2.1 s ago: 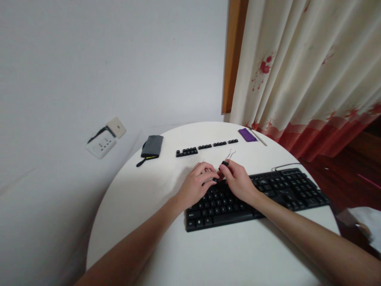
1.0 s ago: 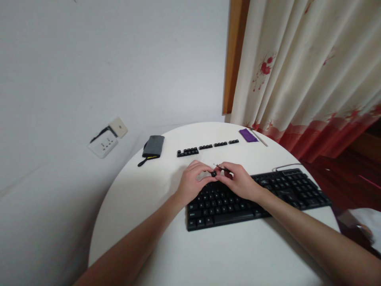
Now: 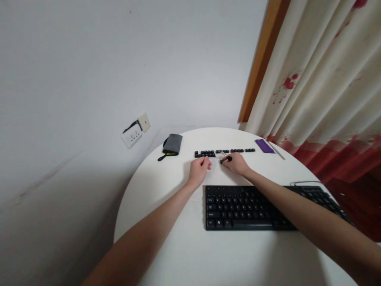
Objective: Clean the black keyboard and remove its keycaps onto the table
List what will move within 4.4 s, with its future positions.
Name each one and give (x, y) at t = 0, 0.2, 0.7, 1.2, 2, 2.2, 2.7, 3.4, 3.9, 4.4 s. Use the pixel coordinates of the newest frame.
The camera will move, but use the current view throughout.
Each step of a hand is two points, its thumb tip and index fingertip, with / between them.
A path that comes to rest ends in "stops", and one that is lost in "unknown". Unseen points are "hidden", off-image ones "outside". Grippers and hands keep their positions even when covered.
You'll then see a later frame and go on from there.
wire keycap puller with black handle: (228, 157) (227, 157) (225, 156) (222, 152) (221, 152) (222, 152) (221, 152) (222, 152) (255, 153) (255, 172)
black keycap: (221, 161) (221, 161) (219, 159) (217, 155) stops
left hand: (208, 157)/(211, 166) (207, 155)/(211, 165) (207, 155)/(210, 165) (207, 155)/(211, 165) (207, 155)/(211, 165) (207, 155)/(211, 165) (207, 155)/(211, 166) (207, 156)/(211, 166) (216, 163)/(216, 174) (218, 165)/(218, 175)
right hand: (224, 163)/(223, 161) (223, 162)/(224, 160) (222, 161)/(223, 162) (220, 158)/(222, 158) (220, 157)/(222, 157) (220, 157)/(221, 157) (220, 157)/(221, 157) (219, 157)/(220, 158) (252, 150)/(245, 154) (251, 175)/(247, 177)

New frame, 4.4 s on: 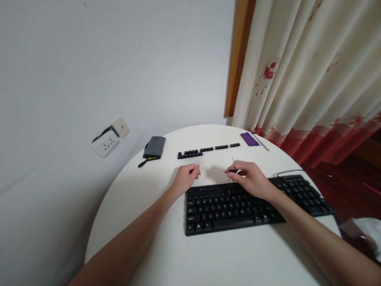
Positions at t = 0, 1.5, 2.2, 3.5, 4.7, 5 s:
wire keycap puller with black handle: (233, 171) (231, 173) (230, 175) (233, 171) (230, 181) (236, 162)
black keycap: hidden hidden hidden (220, 189) (217, 180) (221, 164)
left hand: (199, 166)/(200, 176) (222, 191)/(218, 182) (218, 187)/(220, 183) (220, 189)/(223, 188) (216, 182)/(217, 179) (195, 164)/(198, 169)
right hand: (228, 174)/(226, 176) (224, 176)/(221, 180) (224, 175)/(218, 178) (225, 171)/(219, 176) (219, 183)/(217, 181) (221, 166)/(222, 164)

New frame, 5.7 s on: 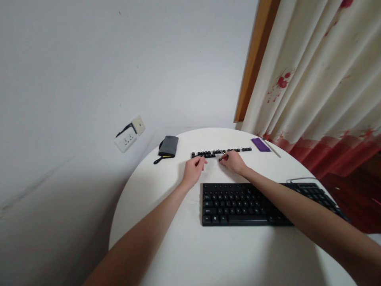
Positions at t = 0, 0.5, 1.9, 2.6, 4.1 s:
black keyboard: (271, 203) (271, 203) (271, 203) (274, 203) (262, 208)
wire keycap puller with black handle: (226, 156) (224, 155) (233, 147) (264, 156) (243, 180)
left hand: (204, 157)/(207, 164) (204, 157)/(207, 164) (204, 157)/(206, 164) (246, 222)/(245, 183) (234, 192)/(237, 191)
right hand: (221, 162)/(222, 160) (222, 160)/(222, 161) (229, 150)/(228, 149) (260, 155)/(254, 153) (238, 185)/(238, 190)

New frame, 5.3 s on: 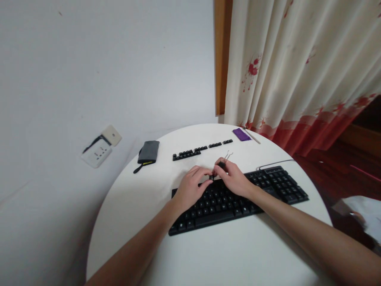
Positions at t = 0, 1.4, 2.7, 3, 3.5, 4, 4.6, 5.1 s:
wire keycap puller with black handle: (221, 165) (230, 156) (224, 171) (226, 169) (224, 173) (225, 159) (214, 157) (210, 153)
black keycap: (211, 177) (204, 177) (209, 173) (210, 171) (209, 172) (216, 163) (208, 161) (204, 155)
left hand: (211, 181)/(213, 177) (210, 181)/(215, 178) (209, 173)/(206, 169) (209, 176)/(207, 170) (208, 172)/(207, 168) (190, 167)/(192, 168) (184, 164)/(187, 164) (183, 164)/(187, 164)
right hand: (215, 167)/(215, 172) (223, 156)/(220, 161) (212, 173)/(210, 171) (211, 175)/(212, 172) (211, 175)/(210, 172) (219, 165)/(218, 164) (213, 163)/(214, 163) (209, 157)/(210, 158)

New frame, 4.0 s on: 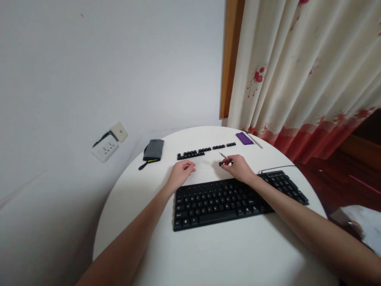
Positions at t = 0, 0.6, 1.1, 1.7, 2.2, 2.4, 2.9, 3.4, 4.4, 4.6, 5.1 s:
wire keycap puller with black handle: (229, 160) (218, 158) (214, 154) (211, 150) (210, 150) (211, 150) (210, 150) (210, 149) (241, 154) (238, 167) (229, 177)
black keycap: (221, 164) (213, 161) (210, 156) (207, 153) stops
left hand: (195, 166)/(196, 167) (189, 163)/(191, 163) (189, 163)/(192, 163) (187, 167)/(191, 166) (187, 167)/(191, 166) (187, 168)/(192, 166) (187, 168)/(192, 166) (187, 168)/(192, 167) (204, 175)/(209, 176) (214, 184)/(220, 186) (217, 186)/(221, 189)
right hand: (222, 166)/(222, 165) (216, 164)/(217, 164) (213, 158)/(213, 159) (209, 156)/(210, 155) (209, 156)/(209, 155) (209, 156)/(209, 155) (209, 156)/(209, 155) (209, 156)/(209, 155) (235, 155)/(229, 156) (231, 172)/(230, 174) (223, 180)/(228, 186)

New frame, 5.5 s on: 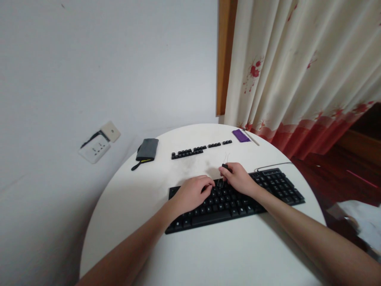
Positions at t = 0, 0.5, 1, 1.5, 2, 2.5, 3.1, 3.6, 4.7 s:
wire keycap puller with black handle: (225, 167) (226, 170) (225, 169) (231, 166) (224, 179) (223, 178) (216, 151) (214, 151) (210, 148)
black keycap: hidden hidden (213, 181) (211, 177) (212, 179) (211, 177) (212, 153) (208, 154) (206, 151)
left hand: (212, 187)/(216, 188) (214, 185)/(214, 176) (213, 184)/(217, 181) (213, 181)/(213, 176) (215, 184)/(214, 178) (214, 183)/(213, 177) (205, 173)/(209, 181) (207, 176)/(209, 188) (208, 177)/(207, 190)
right hand: (219, 168)/(222, 178) (218, 173)/(218, 178) (218, 170)/(216, 177) (224, 166)/(219, 168) (216, 182)/(212, 182) (213, 180)/(211, 180) (213, 154)/(216, 157) (211, 155)/(213, 157) (207, 153)/(209, 154)

